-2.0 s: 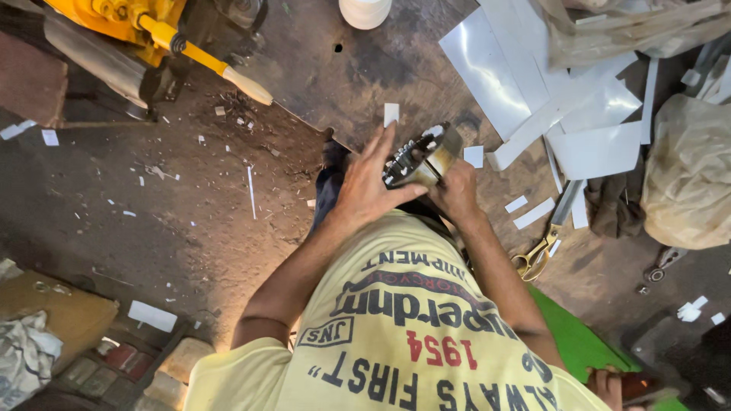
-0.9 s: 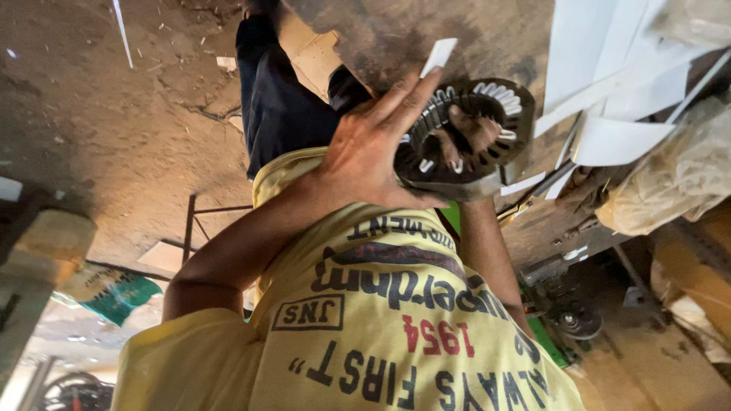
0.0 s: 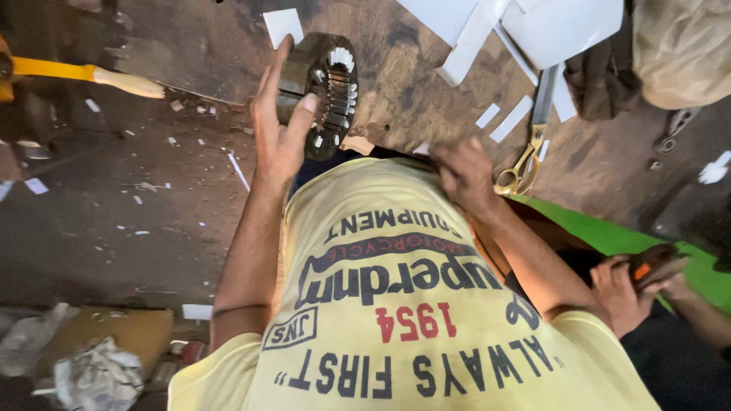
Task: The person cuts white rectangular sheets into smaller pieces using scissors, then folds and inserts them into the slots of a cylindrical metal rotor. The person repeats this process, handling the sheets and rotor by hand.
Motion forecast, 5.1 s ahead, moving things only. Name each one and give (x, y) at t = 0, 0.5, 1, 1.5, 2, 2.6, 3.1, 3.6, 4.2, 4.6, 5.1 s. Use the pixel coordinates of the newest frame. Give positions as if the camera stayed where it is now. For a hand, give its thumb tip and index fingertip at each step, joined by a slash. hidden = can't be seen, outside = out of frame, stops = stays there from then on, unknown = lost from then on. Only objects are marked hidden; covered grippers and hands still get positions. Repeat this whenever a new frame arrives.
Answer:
slotted metal rotor ring: (318, 94) (320, 96) (326, 94) (327, 92) (328, 95) (343, 95) (336, 95) (380, 116) (386, 118) (383, 83) (422, 68)
small white rectangular piece: (283, 26) (285, 35) (288, 32) (293, 42) (300, 53) (325, 56) (315, 57) (305, 64) (328, 64) outside outside
small white slot liner piece: (423, 148) (343, 115) (363, 122) (361, 117) (360, 124) hidden hidden hidden hidden hidden hidden
left hand: (313, 98)/(285, 40) (316, 104)/(287, 46) (320, 100)/(292, 46) (322, 101)/(294, 48) (325, 110)/(298, 59) (336, 124)/(318, 66) (333, 124)/(310, 63) (383, 173)/(303, 74) (384, 173)/(323, 76) (387, 104)/(348, 19) (427, 44)/outside
right hand: (440, 153)/(428, 149) (348, 128)/(351, 117) (376, 124)/(375, 122) (366, 131)/(368, 121) (373, 123)/(379, 115) (372, 123)/(386, 99) (363, 133)/(363, 119) (383, 146)/(373, 126) (386, 145)/(376, 118) (493, 105)/(502, 95) (535, 84)/(593, 54)

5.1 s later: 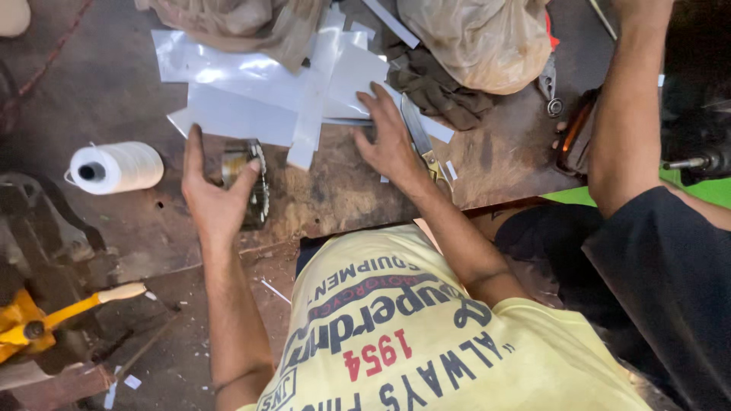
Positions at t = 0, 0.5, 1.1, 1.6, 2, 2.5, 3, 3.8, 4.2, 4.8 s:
slotted metal rotor ring: (244, 183) (236, 179) (235, 180) (226, 185) stops
small white rectangular piece: (180, 120) (174, 127) (153, 136) (129, 160) (214, 197) (354, 141) (328, 129) (333, 160) (335, 177) (321, 158)
long white strip: hidden hidden hidden outside outside (347, 115) (334, 133) outside outside outside
short white strip: hidden hidden hidden hidden hidden hidden hidden hidden outside (354, 138)
left hand: (254, 165)/(194, 126) (252, 158)/(185, 132) (240, 154)/(162, 137) (197, 184)/(139, 165) (234, 213)/(219, 203) (361, 150)/(357, 134) (342, 144)/(340, 139) (333, 179)/(330, 170) (337, 196)/(336, 191) (316, 177)/(306, 148)

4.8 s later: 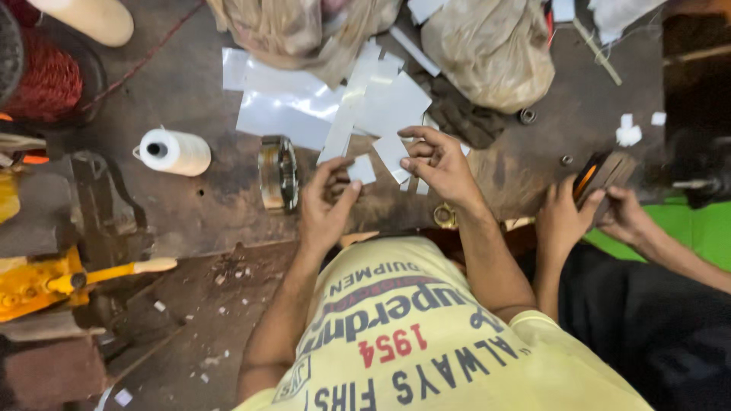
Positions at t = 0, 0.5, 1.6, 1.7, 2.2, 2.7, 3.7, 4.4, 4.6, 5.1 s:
gold-handled scissors: (443, 208) (443, 208) (443, 208) (443, 208) (443, 208) (443, 208) (441, 181) (429, 203) (410, 204) (405, 196)
small white rectangular piece: (362, 170) (370, 196) (362, 187) (363, 187) (357, 190) (365, 196) (362, 181) (376, 151) (382, 149) (377, 153)
short white strip: (392, 156) (390, 192) (369, 197) (369, 198) (361, 197) (360, 183) (356, 165) (369, 130) stops
left hand: (356, 186)/(349, 161) (362, 193)/(363, 175) (356, 193)/(345, 175) (356, 192)/(345, 174) (352, 195)/(337, 171) (361, 202)/(335, 167) (355, 191)/(350, 184) (368, 161)/(362, 154) stops
right hand: (406, 161)/(402, 133) (395, 187)/(385, 176) (381, 193)/(372, 180) (382, 196)/(373, 181) (378, 202)/(371, 185) (381, 195)/(375, 186) (445, 213)/(451, 189) (462, 242)/(430, 237) (435, 242)/(412, 236) (428, 238)/(409, 232)

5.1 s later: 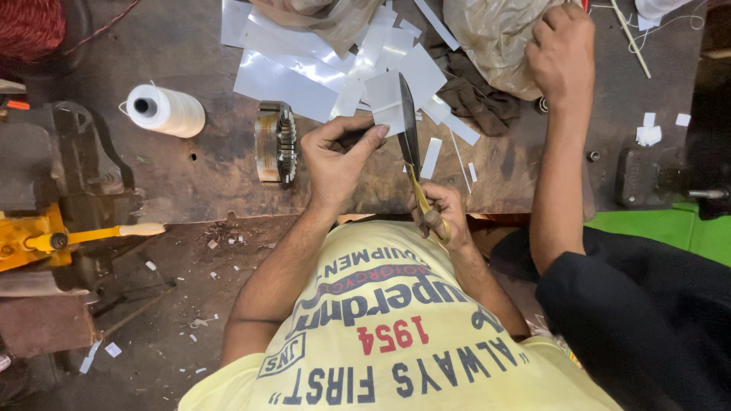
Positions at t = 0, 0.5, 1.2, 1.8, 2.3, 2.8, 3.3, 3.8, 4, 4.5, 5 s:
gold-handled scissors: (413, 169) (411, 168) (407, 172) (406, 169) (406, 167) (407, 166) (423, 120) (442, 139) stops
small white rectangular piece: (388, 119) (388, 121) (375, 109) (376, 107) (377, 113) (376, 115) (376, 127) hidden hidden hidden hidden
short white strip: (385, 96) (384, 98) (378, 121) (380, 124) (381, 131) (379, 134) (385, 142) (360, 175) (330, 216) (380, 253) (428, 289)
left hand: (380, 132)/(375, 122) (379, 133)/(376, 125) (366, 115)/(355, 97) (368, 118)/(359, 100) (369, 124)/(361, 108) (369, 126)/(362, 112) (369, 133)/(361, 110) (438, 267)/(441, 246) (429, 313)/(426, 291) (392, 301)/(385, 295) (398, 306)/(397, 293)
right hand: (433, 216)/(412, 208) (405, 213)/(414, 212) (403, 216)/(411, 217) (406, 213)/(409, 214) (398, 213)/(408, 214) (402, 205)/(413, 209) (415, 167)/(422, 140) (377, 171)/(369, 162) (338, 209)/(330, 203) (427, 249)/(421, 246) (430, 250)/(426, 250)

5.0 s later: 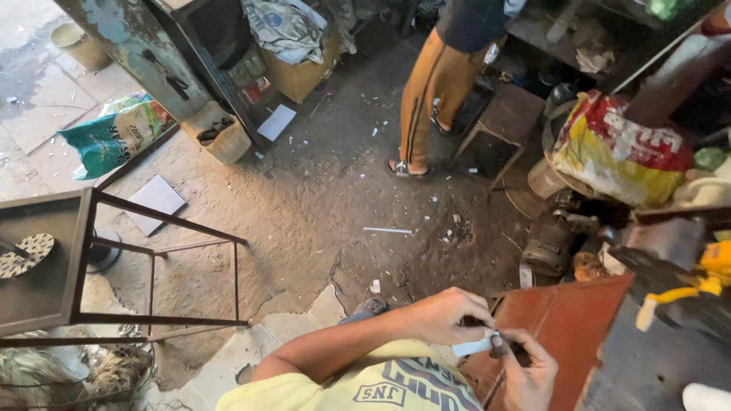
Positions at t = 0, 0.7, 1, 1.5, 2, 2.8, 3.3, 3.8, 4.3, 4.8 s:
short white strip: (473, 345) (494, 317) (505, 303) (528, 274) (601, 329) (578, 401) (574, 408) outside outside (574, 393)
left hand: (483, 336)/(491, 331) (482, 324)/(488, 316) (483, 334)/(495, 328) (535, 279)/(556, 274) (635, 345)/(643, 339) (603, 404)/outside (593, 407)/outside outside outside (600, 408)/outside
right hand: (499, 340)/(499, 335) (485, 307)/(484, 305) (472, 297)/(473, 298) (550, 282)/(549, 277) (611, 334)/(614, 330) (583, 402)/(593, 403) (575, 408)/outside outside outside (571, 407)/outside

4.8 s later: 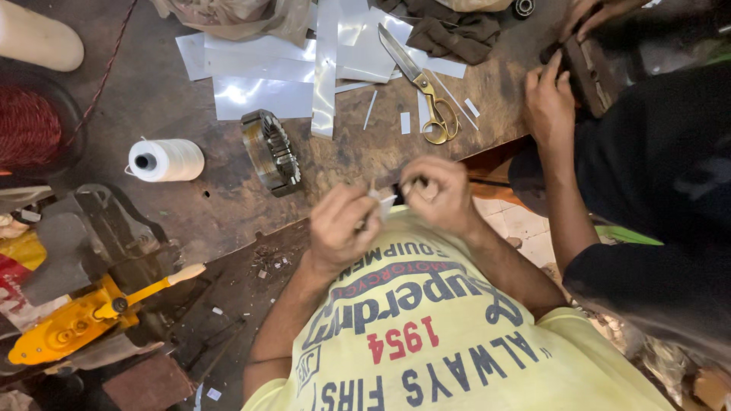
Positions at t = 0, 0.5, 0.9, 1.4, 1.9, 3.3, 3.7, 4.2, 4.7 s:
gold-handled scissors: (421, 85) (421, 85) (421, 85) (436, 77) (440, 81) (413, 173) (418, 121) (409, 103) (409, 103)
small white rectangular piece: (375, 199) (364, 170) (382, 176) (368, 163) (351, 156) (349, 130) (363, 142) (353, 161) (386, 184)
short white strip: (394, 196) (430, 163) (405, 170) (390, 154) (374, 145) (368, 116) (366, 141) (397, 159) (391, 184)
left hand: (373, 204)/(372, 197) (362, 177)/(351, 154) (373, 183)/(367, 161) (363, 170)/(354, 152) (346, 162)/(337, 144) (344, 137)/(335, 123) (359, 146)/(352, 131) (351, 171)/(354, 160) (385, 189)/(385, 183)
right hand: (412, 184)/(410, 180) (434, 165)/(438, 163) (403, 169)/(400, 171) (428, 143)/(418, 111) (425, 129)/(431, 116) (413, 217)/(418, 218) (419, 161)/(427, 149) (415, 164)/(407, 158) (398, 183)/(396, 172)

